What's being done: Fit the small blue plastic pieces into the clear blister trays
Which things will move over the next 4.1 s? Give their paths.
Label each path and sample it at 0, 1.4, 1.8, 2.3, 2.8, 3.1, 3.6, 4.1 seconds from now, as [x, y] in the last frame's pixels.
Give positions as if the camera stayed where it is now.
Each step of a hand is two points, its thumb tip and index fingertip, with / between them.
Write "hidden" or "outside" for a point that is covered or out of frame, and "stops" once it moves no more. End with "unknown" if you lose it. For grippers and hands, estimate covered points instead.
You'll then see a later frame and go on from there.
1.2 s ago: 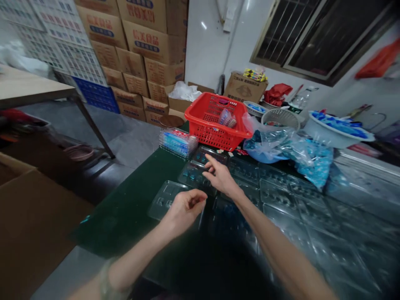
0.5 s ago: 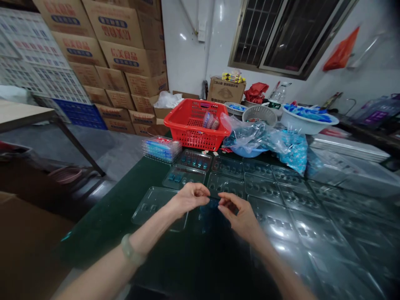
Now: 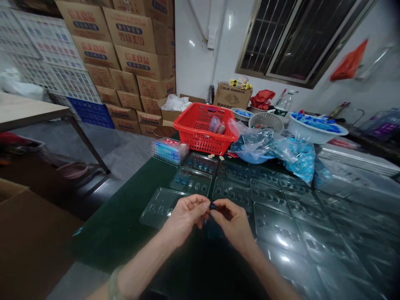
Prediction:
small blue plastic piece: [212, 206] [207, 211] [207, 214] [202, 216] [199, 216] [198, 217] [192, 219] [187, 193]
left hand: [211, 203]/[212, 205] [204, 216]/[210, 210] [203, 217]/[206, 218] [204, 221]/[198, 222] [196, 218]/[193, 210] [199, 221]/[194, 216] [192, 208]/[192, 213] [178, 193]/[177, 190]
right hand: [213, 211]/[211, 209] [210, 211]/[211, 216] [211, 215]/[211, 220] [205, 221]/[206, 222] [201, 217]/[202, 221] [200, 220]/[204, 225] [199, 225]/[192, 219] [191, 194]/[191, 193]

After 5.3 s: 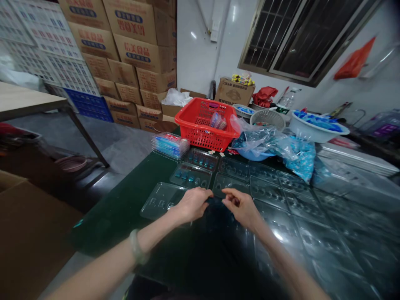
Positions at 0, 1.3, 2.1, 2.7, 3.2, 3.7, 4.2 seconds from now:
small blue plastic piece: hidden [200, 197] [196, 180] stops
small blue plastic piece: hidden hidden hidden hidden hidden [219, 200] [204, 205]
left hand: [207, 205]/[216, 202] [195, 198]/[201, 200] [181, 200]/[184, 201] [199, 210]/[206, 207] [212, 206]/[218, 205] [218, 202]/[220, 201] [203, 203]/[202, 200]
right hand: [223, 200]/[220, 192] [205, 199]/[200, 197] [198, 180]/[198, 178] [201, 180]/[198, 173] [229, 205]/[224, 201] [228, 206]/[223, 194] [210, 206]/[208, 201]

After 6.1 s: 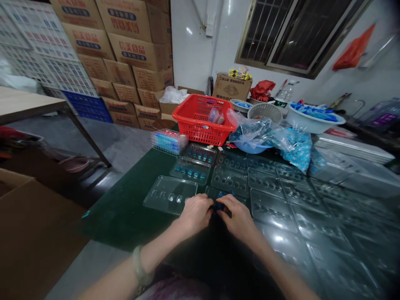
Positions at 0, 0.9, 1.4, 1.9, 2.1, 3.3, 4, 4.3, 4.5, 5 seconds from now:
small blue plastic piece: [213, 206] [199, 195] [198, 190] [197, 194] [196, 194] [194, 202] [194, 202] [196, 205] [197, 205] [199, 213]
small blue plastic piece: [219, 206] [208, 208] [211, 202] [217, 201] [210, 201] hidden hidden hidden hidden hidden
left hand: [211, 210]/[215, 212] [199, 193]/[200, 196] [195, 187]/[200, 188] [196, 192]/[197, 190] [197, 194]/[198, 189] [193, 201]/[197, 197] [192, 201]/[196, 197] [193, 202]/[193, 200] [193, 202]/[192, 202] [197, 211]/[200, 220]
right hand: [222, 211]/[216, 204] [211, 204]/[207, 202] [215, 201]/[210, 196] [222, 202]/[218, 194] [213, 201]/[207, 197] [199, 205]/[195, 200] [201, 204]/[195, 200] [200, 209]/[196, 198] [198, 211]/[196, 201] [202, 223]/[196, 215]

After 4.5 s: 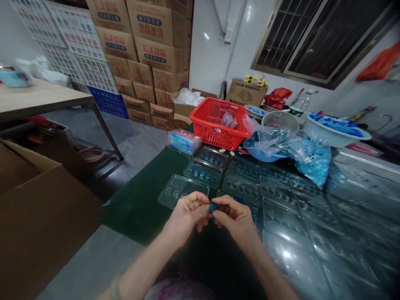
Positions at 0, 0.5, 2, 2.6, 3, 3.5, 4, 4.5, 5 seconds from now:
small blue plastic piece: [213, 207] [214, 215] [169, 194] [168, 194] [166, 191] stops
small blue plastic piece: hidden hidden hidden hidden hidden [238, 212] [222, 229] [189, 220] [170, 194]
left hand: [211, 203]/[209, 203] [214, 212]/[215, 222] [143, 206]/[145, 199] [145, 206]/[147, 200] [156, 195]/[161, 188] [168, 190]/[170, 189] [222, 232]/[227, 227] [188, 213]/[185, 225] [151, 204]/[155, 205]
right hand: [216, 213]/[213, 203] [217, 225]/[213, 217] [171, 192]/[167, 189] [168, 196]/[169, 191] [208, 194]/[204, 187] [242, 215]/[237, 210] [222, 237]/[222, 236] [193, 225]/[187, 220] [176, 194]/[173, 191]

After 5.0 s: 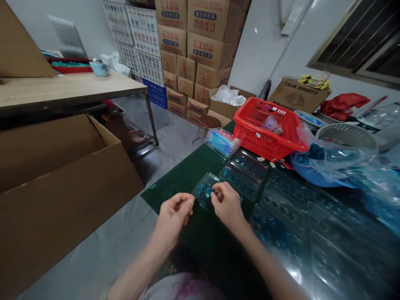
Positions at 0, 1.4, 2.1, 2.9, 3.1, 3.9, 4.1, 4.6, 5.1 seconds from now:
small blue plastic piece: hidden [259, 233] [262, 236] [244, 229] [244, 227] [247, 236] [250, 236] [246, 236] [230, 224]
left hand: [195, 199]/[196, 201] [251, 234]/[254, 234] [261, 243]/[268, 240] [245, 230]/[242, 223] [243, 226]/[238, 222] [248, 230]/[244, 228] [252, 235]/[249, 230] [248, 235]/[245, 239] [231, 217]/[228, 227]
right hand: [216, 194]/[212, 191] [264, 238]/[259, 231] [269, 245]/[267, 231] [250, 238]/[249, 224] [252, 236]/[244, 225] [252, 237]/[254, 244] [257, 237]/[260, 242] [250, 238]/[253, 239] [238, 234]/[232, 227]

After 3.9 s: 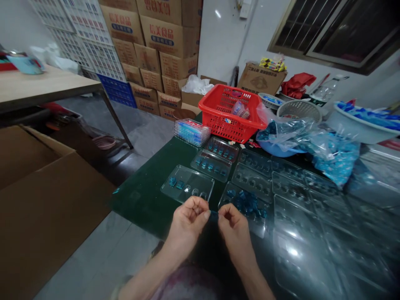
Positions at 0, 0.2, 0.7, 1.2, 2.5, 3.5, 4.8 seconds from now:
small blue plastic piece: [214, 215] [217, 215] [214, 216] [198, 209] [185, 190] stops
small blue plastic piece: hidden hidden hidden hidden [230, 192] [210, 207] [195, 191]
left hand: [210, 210]/[207, 209] [215, 214]/[214, 210] [212, 214]/[210, 218] [196, 203]/[195, 212] [222, 207]/[223, 204] [208, 206]/[208, 210] [179, 208]/[183, 202]
right hand: [217, 216]/[220, 221] [222, 214]/[224, 217] [217, 217]/[219, 217] [204, 216]/[198, 211] [234, 192]/[231, 189] [211, 213]/[206, 203] [194, 193]/[195, 188]

